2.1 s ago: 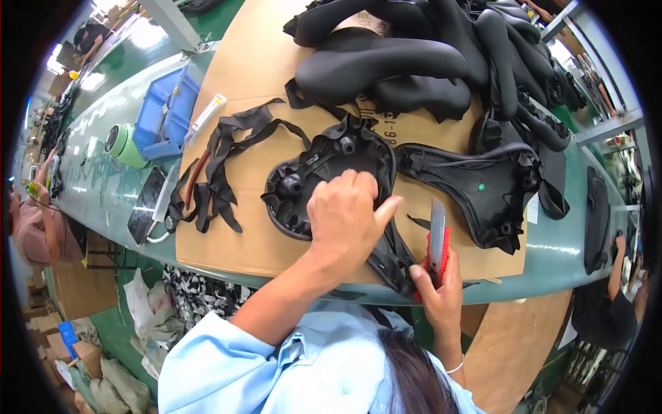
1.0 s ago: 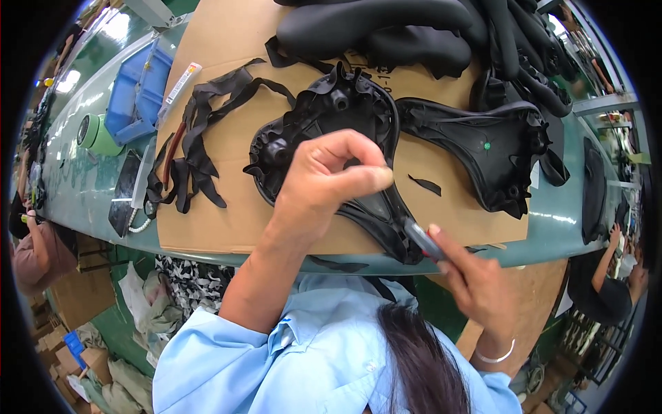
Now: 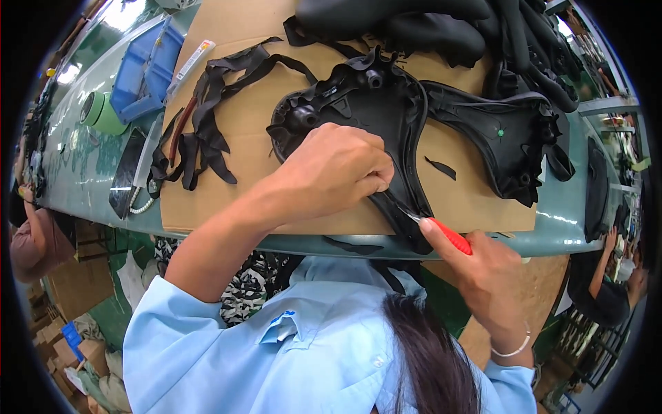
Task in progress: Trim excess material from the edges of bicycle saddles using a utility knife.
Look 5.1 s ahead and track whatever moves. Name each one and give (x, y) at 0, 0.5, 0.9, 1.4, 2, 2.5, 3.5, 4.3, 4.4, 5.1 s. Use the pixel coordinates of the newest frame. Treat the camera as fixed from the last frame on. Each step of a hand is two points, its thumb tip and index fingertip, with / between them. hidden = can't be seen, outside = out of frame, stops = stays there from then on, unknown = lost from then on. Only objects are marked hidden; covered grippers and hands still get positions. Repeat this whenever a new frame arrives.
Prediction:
red utility knife: (451, 237) (441, 236) (417, 247) (420, 190) (456, 204) (447, 232) (428, 184) (422, 220) (434, 201) (452, 182)
black bicycle saddle: (362, 137) (347, 162) (355, 159) (352, 177) (333, 166) (341, 165) (332, 152) (325, 167) (324, 148) (331, 145)
long black trim strip: hidden hidden hidden hidden hidden hidden (365, 57) (376, 148) (385, 154) (352, 88)
left hand: (377, 180)/(375, 177) (406, 167)/(401, 159) (421, 152)/(417, 150) (305, 105)/(309, 97) (405, 199)/(390, 199) (376, 201)/(367, 212) outside/(348, 11) (384, 93)/(379, 87) (380, 146)/(372, 127) (320, 59)/(320, 79)
right hand: (463, 255)/(431, 221) (454, 235)/(453, 196) (422, 253)/(419, 208) (404, 207)/(411, 183) (454, 216)/(460, 175) (459, 256)/(450, 209) (427, 202)/(436, 152) (430, 237)/(429, 187) (438, 219)/(429, 168) (449, 203)/(446, 157)

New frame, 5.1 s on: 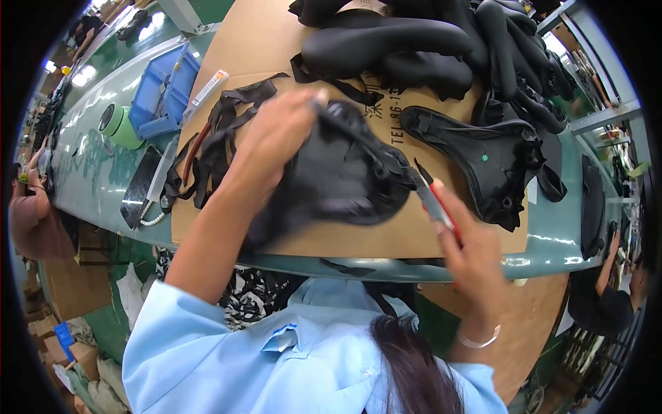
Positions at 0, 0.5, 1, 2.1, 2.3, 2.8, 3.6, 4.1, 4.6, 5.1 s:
red utility knife: (439, 210) (414, 251) (454, 258) (492, 214) (482, 214) (449, 221) (439, 296) (485, 291) (426, 278) (473, 253)
black bicycle saddle: (329, 176) (330, 258) (345, 251) hidden hidden hidden hidden hidden hidden hidden
black bicycle saddle: (326, 8) (326, 8) (326, 8) outside (352, 135) (360, 196) (365, 198) (376, 194) (370, 189) (344, 191)
long black trim strip: (346, 124) (308, 109) (268, 78) (250, 181) stops
left hand: (318, 97)/(320, 115) (306, 35)/(291, 74) (274, 85)/(263, 72) (316, 20)/outside (302, 165)/(314, 142) (407, 211)/(389, 205) (413, 195)/(408, 193) (384, 267)/(393, 252) (379, 225)/(374, 221) (390, 202)/(384, 193)
right hand: (436, 230)/(433, 186) (427, 272)/(419, 222) (423, 273)/(465, 230) (479, 213)/(500, 197) (473, 219)/(484, 199) (424, 237)/(453, 204) (440, 310)/(443, 272) (476, 299)/(502, 271) (428, 293)/(410, 258) (467, 271)/(486, 225)

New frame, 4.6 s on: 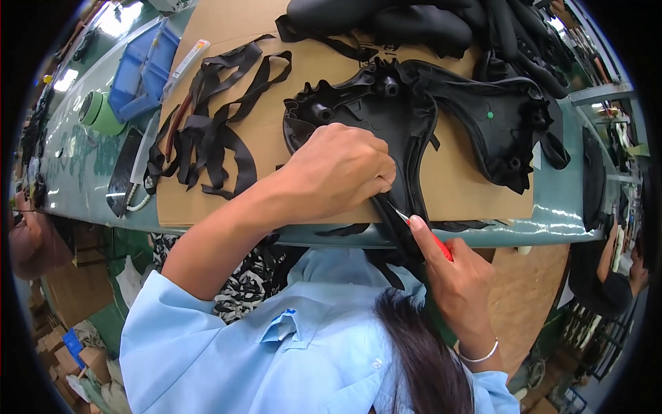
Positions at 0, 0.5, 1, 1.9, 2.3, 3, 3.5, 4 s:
red utility knife: (434, 242) (483, 213) (417, 228) (436, 127) (417, 192) (420, 139) (417, 154) (429, 171)
black bicycle saddle: (370, 145) (342, 149) (344, 142) (315, 154) (317, 158) (313, 134) (317, 136) (322, 119)
long black trim strip: hidden hidden hidden hidden hidden (378, 94) (384, 77) (371, 125)
left hand: (381, 184)/(376, 181) (392, 161)/(385, 151) (409, 135)/(403, 136) (392, 178)/(370, 186) (377, 180)/(371, 186) (390, 38)/(385, 58) (411, 79)/(386, 82) (373, 112)/(376, 97)
right hand: (436, 259)/(418, 220) (479, 232)/(495, 184) (429, 221)/(423, 183) (422, 154)/(427, 120) (439, 223)/(421, 177) (428, 165)/(419, 118) (421, 176)/(423, 129) (438, 191)/(419, 140)

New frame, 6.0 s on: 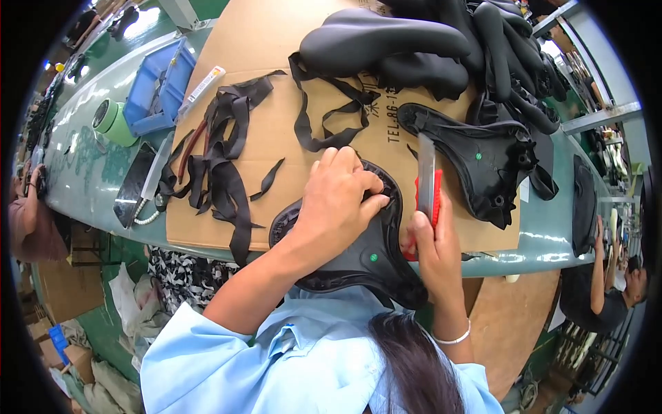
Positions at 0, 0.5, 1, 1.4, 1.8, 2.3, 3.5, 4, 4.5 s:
red utility knife: (425, 197) (402, 253) (518, 197) (499, 214) (494, 236) (440, 244) (445, 288) (420, 257) (481, 234)
black bicycle saddle: (352, 240) (347, 230) (309, 119) hidden hidden hidden hidden hidden hidden
black bicycle saddle: (372, 41) (372, 41) (372, 41) (387, 36) (345, 36) (341, 185) (339, 183) (335, 178) (349, 181)
left hand: (384, 200)/(372, 187) (330, 145)/(333, 150) (257, 79)/(271, 78) (348, 63)/(356, 22) (289, 21)/(290, 4) (386, 174)/(361, 170) (354, 224)/(361, 221) (362, 219)/(357, 213) (382, 213)/(377, 208)
right hand: (414, 216)/(428, 184) (410, 275)/(413, 235) (500, 195)/(499, 178) (490, 211)/(494, 201) (487, 230)/(492, 219) (416, 254)/(430, 241) (438, 300)/(448, 268) (424, 269)/(399, 244) (471, 256)/(486, 214)

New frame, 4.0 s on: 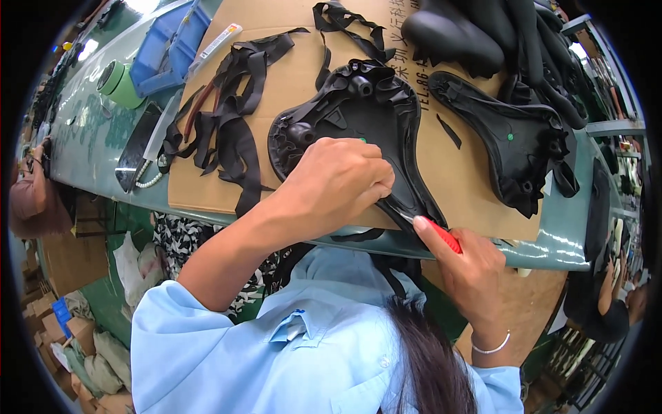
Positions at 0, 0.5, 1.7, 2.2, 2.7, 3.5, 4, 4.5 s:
red utility knife: (443, 237) (508, 219) (434, 116) (465, 212) (439, 253) (460, 155) (428, 212) (446, 199)
black bicycle saddle: (357, 140) (371, 145) (363, 158) (359, 164) (366, 161) (349, 127) (407, 91) (343, 127)
long black trim strip: hidden hidden hidden hidden hidden hidden (404, 4) (404, 145)
left hand: (384, 189)/(379, 182) (405, 184)/(400, 179) (268, 148)/(266, 144) (413, 196)/(402, 201) (380, 156)/(374, 178) (438, 109)/(411, 101) outside (407, 109)/(394, 104)
right hand: (445, 250)/(423, 220) (496, 241)/(515, 197) (421, 137)/(427, 109) (472, 228)/(475, 182) (442, 276)/(450, 230) (460, 181)/(462, 130) (428, 231)/(443, 183) (444, 208)/(437, 165)

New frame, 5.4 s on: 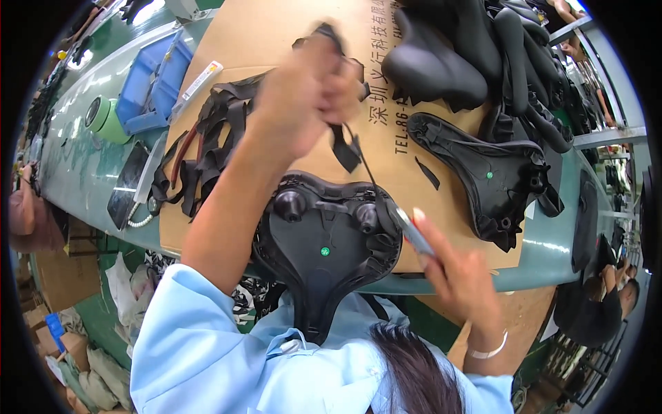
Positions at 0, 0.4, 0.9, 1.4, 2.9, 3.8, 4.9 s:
red utility knife: (417, 237) (422, 222) (427, 261) (557, 233) (454, 227) (465, 238) (480, 186)
black bicycle saddle: (326, 246) (337, 241) (346, 236) outside hidden hidden hidden
black bicycle saddle: (489, 176) (489, 176) (489, 176) (489, 176) (349, 161) (350, 161) (370, 161)
long black trim strip: (343, 129) (368, 187) (263, 97) (243, 93) stops
left hand: (322, 29)/(313, 79) (372, 186)/(348, 176) (269, 107)/(249, 76) (203, 16)/(214, 16) (355, 209)/(358, 194) (383, 199)/(380, 190) (314, 120)/(291, 105)
right hand: (429, 259)/(419, 213) (440, 249)/(423, 198) (417, 272)/(447, 229) (548, 218)/(561, 200) (442, 241)/(450, 222) (481, 258)/(452, 226) (468, 193)/(473, 177)

